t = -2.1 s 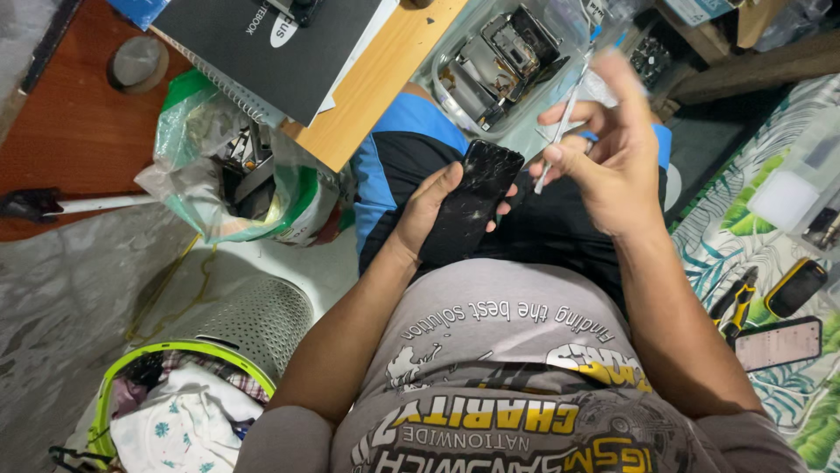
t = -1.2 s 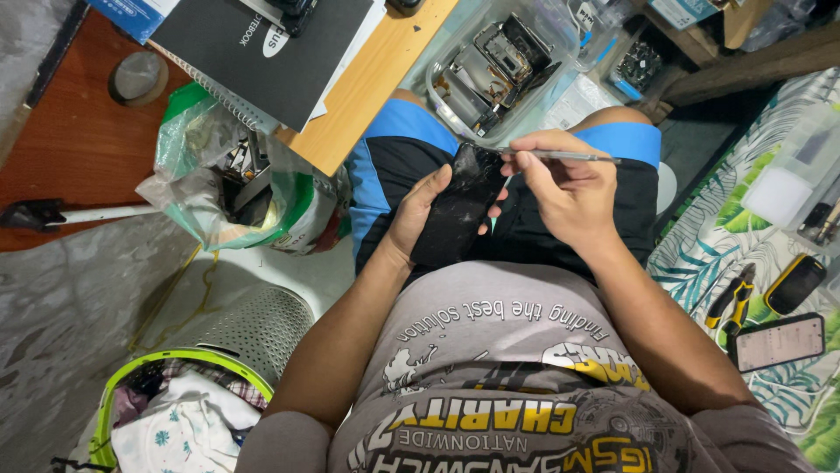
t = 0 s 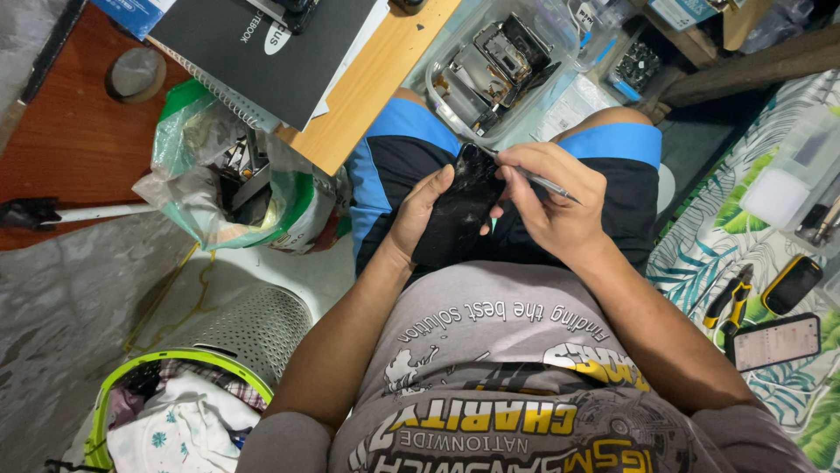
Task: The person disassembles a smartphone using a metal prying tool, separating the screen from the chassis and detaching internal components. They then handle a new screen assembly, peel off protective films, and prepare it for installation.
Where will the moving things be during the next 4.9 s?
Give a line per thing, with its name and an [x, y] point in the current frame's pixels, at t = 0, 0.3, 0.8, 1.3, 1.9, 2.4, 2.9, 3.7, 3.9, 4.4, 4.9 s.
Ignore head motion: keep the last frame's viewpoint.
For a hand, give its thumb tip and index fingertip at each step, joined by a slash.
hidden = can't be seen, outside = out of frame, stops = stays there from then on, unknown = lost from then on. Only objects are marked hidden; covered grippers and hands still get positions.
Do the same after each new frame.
black smartphone: [461, 204] [461, 205] [464, 208] [468, 210] [471, 212] [473, 213] [474, 214] [484, 215] [486, 219] [494, 220] [494, 239]
metal prying tool: [535, 180] [521, 197] [528, 194] [534, 155] [541, 147] [543, 117] [549, 110] [547, 121] [543, 127] [551, 149] [576, 185]
left hand: [446, 165]/[494, 173] [448, 165]/[488, 180] [451, 172]/[492, 182] [454, 173]/[496, 179] [456, 174]/[499, 179] [459, 176]/[501, 183] [460, 180]/[500, 188] [480, 202]/[482, 180] [466, 213]/[465, 178] [521, 237]/[482, 182] [516, 259]/[478, 204]
right hand: [510, 168]/[505, 154] [498, 178]/[497, 165] [501, 171]/[499, 165] [510, 156]/[507, 157] [508, 153]/[506, 149] [520, 133]/[513, 128] [527, 132]/[516, 130] [532, 143]/[520, 145] [521, 153]/[510, 153] [524, 175]/[512, 170] [539, 201]/[531, 194]

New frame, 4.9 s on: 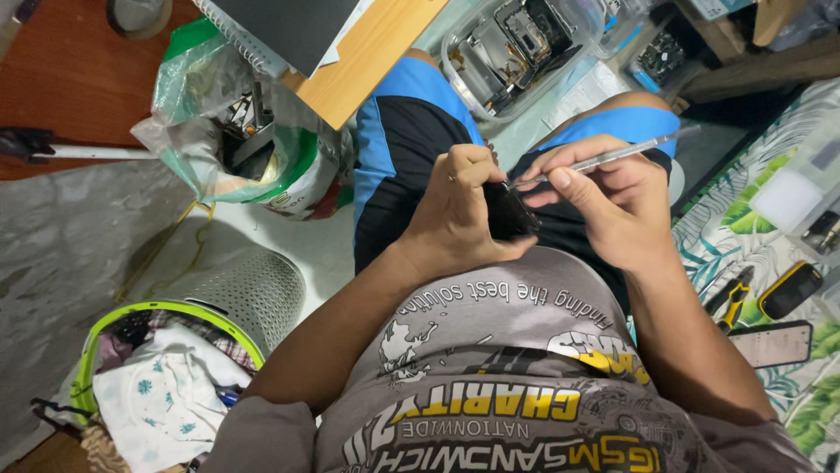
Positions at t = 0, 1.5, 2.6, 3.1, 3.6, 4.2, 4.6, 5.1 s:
metal prying tool: [601, 159] [608, 173] [560, 280] [516, 294] [605, 205] [600, 162] [598, 168] [616, 213]
left hand: [527, 236]/[496, 173] [534, 242]/[493, 177] [527, 229]/[494, 181] [514, 219]/[501, 181] [532, 236]/[502, 177] stops
right hand: [559, 175]/[551, 166] [559, 183]/[554, 174] [525, 227]/[529, 217] [509, 252]/[508, 225] [551, 200]/[548, 194] [550, 174]/[547, 175] [550, 177]/[547, 180] [562, 203]/[560, 199]

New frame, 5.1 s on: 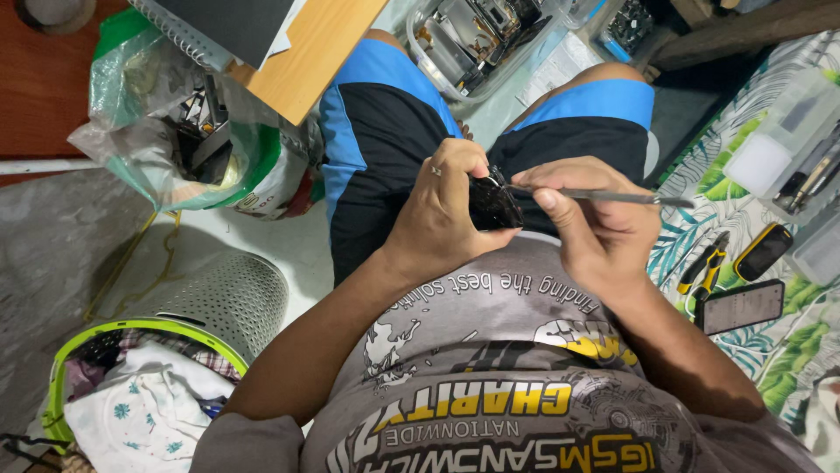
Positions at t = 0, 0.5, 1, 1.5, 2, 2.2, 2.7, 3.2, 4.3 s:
black smartphone: [493, 204] [497, 205] [497, 206] [498, 204] [497, 204] [499, 202] [493, 196] [496, 199] [484, 177]
metal prying tool: [597, 194] [592, 158] [589, 154] [585, 219] [592, 158] [594, 161] [592, 172] [588, 162] [568, 160]
left hand: [512, 223]/[481, 170] [514, 227]/[487, 171] [516, 226]/[483, 171] [513, 224]/[484, 172] [514, 227]/[485, 173] [514, 228]/[484, 171] [513, 222]/[477, 162] [512, 223]/[509, 165] [510, 193]/[492, 153]
right hand: [541, 187]/[539, 183] [533, 176]/[529, 177] [537, 172]/[531, 170] [536, 201]/[540, 202] [540, 181]/[535, 181] [539, 182]/[534, 182] [541, 191]/[536, 191] [542, 183]/[537, 178] [530, 171]/[539, 178]

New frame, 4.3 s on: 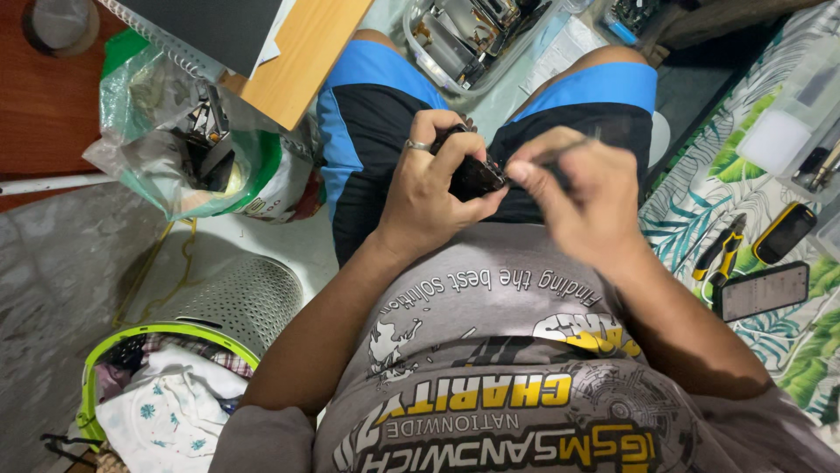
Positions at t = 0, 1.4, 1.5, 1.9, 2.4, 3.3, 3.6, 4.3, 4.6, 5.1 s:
black smartphone: [472, 173] [426, 167] [426, 167] [423, 171] [425, 170] [421, 164] [419, 166] [413, 168] [405, 166] [393, 154]
metal prying tool: [555, 152] [532, 117] [528, 119] [526, 108] [525, 105] [497, 165] [506, 149] [494, 169] [479, 177] [480, 171]
left hand: [500, 189]/[478, 150] [413, 102]/[406, 104] [415, 102]/[408, 105] [452, 126]/[411, 109] [452, 120]/[410, 108] [440, 118]/[408, 108] [441, 118]/[409, 107] [430, 116]/[406, 106] [417, 116]/[398, 105] [374, 88]/[366, 85]
right hand: [517, 165]/[528, 172] [481, 124]/[481, 107] [475, 123]/[477, 107] [469, 122]/[469, 119] [479, 114]/[479, 114] [458, 170]/[460, 169] [460, 163]/[461, 167] [451, 186]/[451, 188] [441, 203]/[442, 201] [442, 193]/[443, 191]

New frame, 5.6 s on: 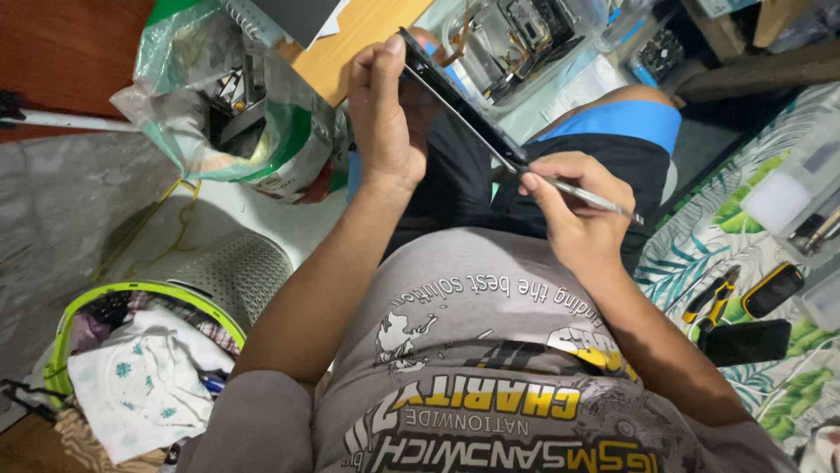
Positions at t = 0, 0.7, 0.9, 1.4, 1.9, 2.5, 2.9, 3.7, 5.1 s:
black smartphone: [462, 105] [476, 98] [469, 100] [483, 106] [487, 112] [478, 118] [506, 135] [478, 168] [497, 181]
metal prying tool: [581, 194] [607, 191] [596, 207] [603, 212] [604, 204] [634, 224] [616, 217] [584, 199] [545, 114]
cracked black phone screen: [455, 113] [457, 118] [458, 118] [467, 123] [476, 134] [465, 135] [485, 168] [428, 191] [455, 188]
left hand: [393, 47]/[397, 50] [435, 68]/[426, 37] [419, 58]/[451, 46] [440, 77]/[429, 46] [454, 81]/[448, 40] [414, 71]/[466, 57] [447, 81]/[521, 80] [457, 105]/[539, 112] [494, 161]/[489, 104]
right hand: [530, 176]/[536, 171] [551, 176]/[562, 167] [554, 185]/[566, 176] [552, 179]/[565, 172] [560, 178]/[568, 176] [604, 211]/[613, 197] [568, 191]/[569, 177] [541, 182]/[545, 171] [501, 173]/[519, 100]

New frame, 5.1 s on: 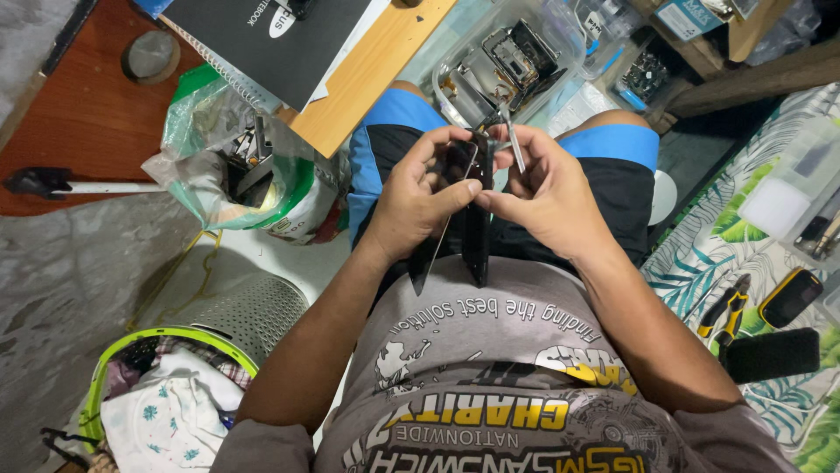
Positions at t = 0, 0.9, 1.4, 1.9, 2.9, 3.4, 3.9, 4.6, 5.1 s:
black smartphone: [478, 208] [474, 213] [491, 203] [494, 202] [489, 207] [477, 204] [473, 203] [469, 190] [469, 200]
metal prying tool: [516, 145] [528, 143] [513, 165] [513, 161] [501, 171] [492, 162] [487, 163] [467, 162] [475, 168]
left hand: [473, 190]/[465, 139] [463, 174]/[470, 141] [463, 173]/[455, 143] [454, 155]/[465, 153] [452, 167]/[452, 162] [464, 175]/[440, 144] [458, 182]/[441, 148] [454, 174]/[438, 157] [448, 165]/[436, 152]
right hand: [480, 201]/[492, 133] [492, 184]/[502, 134] [484, 186]/[491, 178] [492, 180]/[497, 184] [483, 190]/[488, 180] [475, 178]/[477, 175] [473, 182]/[486, 181] [460, 181]/[478, 184] [464, 181]/[488, 188]

